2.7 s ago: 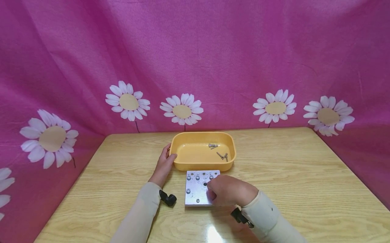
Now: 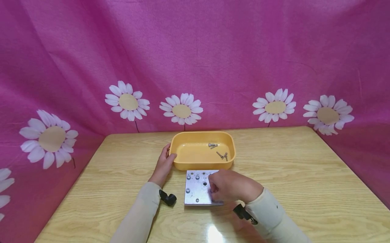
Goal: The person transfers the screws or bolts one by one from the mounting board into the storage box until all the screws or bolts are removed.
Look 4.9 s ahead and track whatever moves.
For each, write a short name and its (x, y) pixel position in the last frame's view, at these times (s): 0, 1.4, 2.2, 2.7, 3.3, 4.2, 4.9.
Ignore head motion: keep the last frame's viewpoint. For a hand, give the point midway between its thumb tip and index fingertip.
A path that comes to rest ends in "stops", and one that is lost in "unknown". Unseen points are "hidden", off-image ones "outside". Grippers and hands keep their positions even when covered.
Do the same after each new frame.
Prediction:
small silver screw: hidden hidden (218, 158) (217, 177) (217, 176) (216, 158) (218, 158)
right hand: (216, 191) (222, 161) (219, 159) (220, 160) (219, 175) (219, 155) (217, 148)

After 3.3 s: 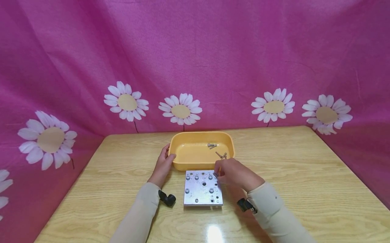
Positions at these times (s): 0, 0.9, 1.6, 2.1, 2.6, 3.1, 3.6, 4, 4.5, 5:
small silver screw: (216, 176) (215, 158) stops
right hand: (219, 175) (218, 155) (217, 148) (205, 180) (199, 198) (199, 198) (200, 198) (200, 197) stops

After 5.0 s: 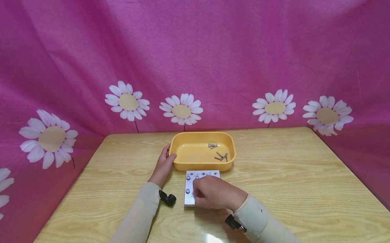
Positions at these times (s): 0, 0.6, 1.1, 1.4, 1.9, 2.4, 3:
small silver screw: hidden hidden hidden hidden (213, 162) (214, 159) (219, 155)
right hand: (200, 195) (200, 192) (209, 180) (211, 175) (215, 159) (215, 155) (231, 144)

